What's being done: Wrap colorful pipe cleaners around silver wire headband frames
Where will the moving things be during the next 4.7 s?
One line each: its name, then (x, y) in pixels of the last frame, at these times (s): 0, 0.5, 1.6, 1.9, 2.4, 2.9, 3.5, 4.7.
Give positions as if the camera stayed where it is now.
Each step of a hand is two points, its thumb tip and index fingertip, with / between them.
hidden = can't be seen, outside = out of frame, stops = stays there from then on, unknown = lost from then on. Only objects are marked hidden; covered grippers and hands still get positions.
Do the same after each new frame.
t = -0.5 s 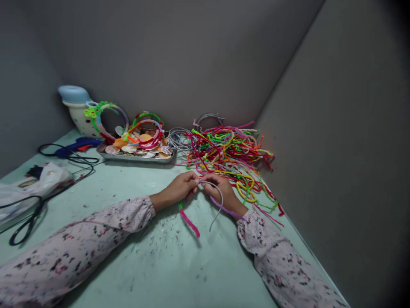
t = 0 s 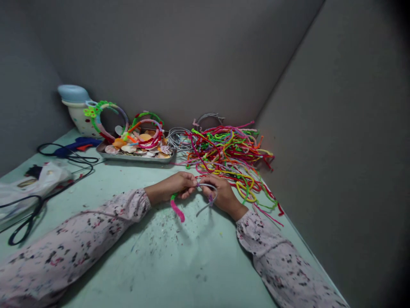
silver wire headband partly wrapped in pink and green: (199, 185) (195, 189) (194, 165) (200, 172) (201, 179) (199, 180) stops
purple pipe cleaner: (211, 199) (222, 219) (215, 163) (220, 171) (225, 173) (224, 175) (225, 179) (225, 201)
left hand: (200, 185)/(195, 185) (196, 189)/(192, 190) (194, 167)/(191, 168) (199, 172)/(195, 173) (202, 178)/(200, 180) (201, 178)/(199, 183) (199, 179)/(197, 184) (199, 181)/(197, 186)
right hand: (203, 187)/(197, 185) (201, 191)/(196, 189) (221, 166)/(215, 169) (212, 176)/(205, 175) (205, 178)/(203, 184) (203, 179)/(201, 182) (202, 182)/(198, 182) (203, 186)/(199, 185)

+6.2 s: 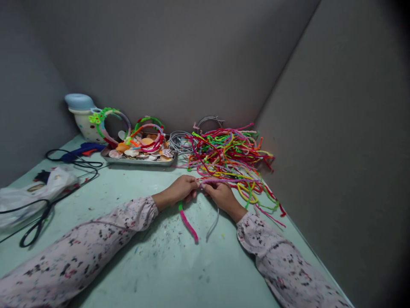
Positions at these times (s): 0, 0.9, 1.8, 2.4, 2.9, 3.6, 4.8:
purple pipe cleaner: (224, 181) (215, 217) (220, 217) stops

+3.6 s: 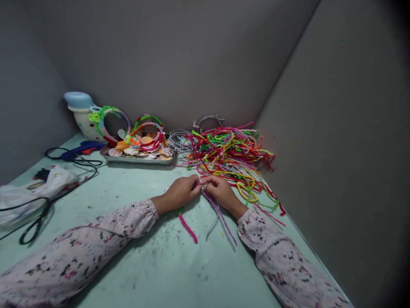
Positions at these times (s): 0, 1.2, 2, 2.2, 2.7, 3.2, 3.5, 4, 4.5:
purple pipe cleaner: (220, 215) (219, 215) (221, 209) (221, 210) (220, 212) (217, 215) (221, 217) (223, 219) (229, 219)

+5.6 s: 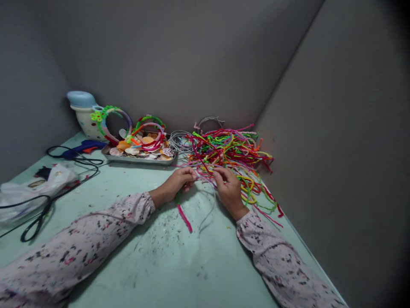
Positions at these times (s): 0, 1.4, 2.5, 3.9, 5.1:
purple pipe cleaner: (202, 172) (207, 175) (208, 177) (212, 177) (219, 159)
left hand: (197, 178)/(195, 178) (200, 180)/(197, 182) (197, 183)/(196, 184) (197, 186)/(197, 187) (197, 181)/(197, 182)
right hand: (217, 173)/(214, 172) (205, 179)/(204, 184) (201, 184)/(201, 186) (199, 186)/(199, 184) (225, 167)/(218, 170)

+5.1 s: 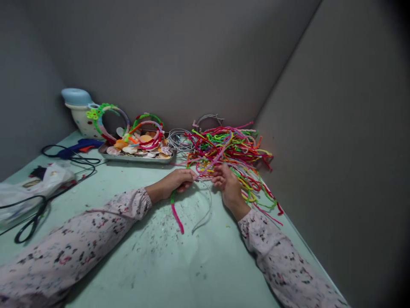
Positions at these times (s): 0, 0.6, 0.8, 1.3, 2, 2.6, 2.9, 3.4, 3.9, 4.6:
purple pipe cleaner: (218, 157) (218, 169) (220, 168) (222, 169) (223, 168) (222, 179) (218, 199) (224, 190) (223, 189) (223, 206)
left hand: (196, 179)/(196, 181) (199, 183)/(198, 185) (200, 183)/(198, 185) (200, 183)/(198, 186) (199, 182)/(198, 186) (197, 182)/(197, 185) (196, 181)/(197, 184) (198, 178)/(193, 185) (200, 180)/(192, 187) (202, 183)/(194, 190)
right hand: (224, 165)/(217, 169) (202, 178)/(201, 180) (202, 177)/(201, 181) (201, 180)/(201, 180) (201, 181)/(200, 184) (201, 186)/(199, 187) (206, 186)/(196, 183) (200, 188)/(199, 184) (199, 188)/(202, 187) (202, 186)/(204, 185)

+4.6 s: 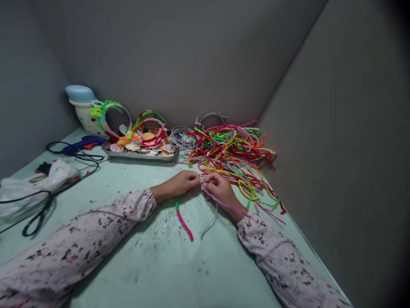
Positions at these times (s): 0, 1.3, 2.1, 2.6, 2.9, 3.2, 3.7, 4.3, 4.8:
purple pipe cleaner: (225, 204) (216, 212) (214, 211) (213, 209) (213, 210) (213, 209) (215, 192) (216, 197) (218, 204)
left hand: (205, 181)/(197, 188) (203, 182)/(204, 187) (203, 183)/(204, 187) (203, 183)/(203, 185) (202, 184)/(203, 186) (204, 184)/(205, 185) (203, 175)/(202, 180) stops
right hand: (204, 184)/(207, 183) (207, 184)/(208, 182) (208, 184)/(208, 181) (208, 184)/(208, 181) (208, 184)/(208, 181) (208, 183)/(208, 181) (208, 176)/(207, 179) (205, 181)/(205, 178) (206, 180)/(205, 178)

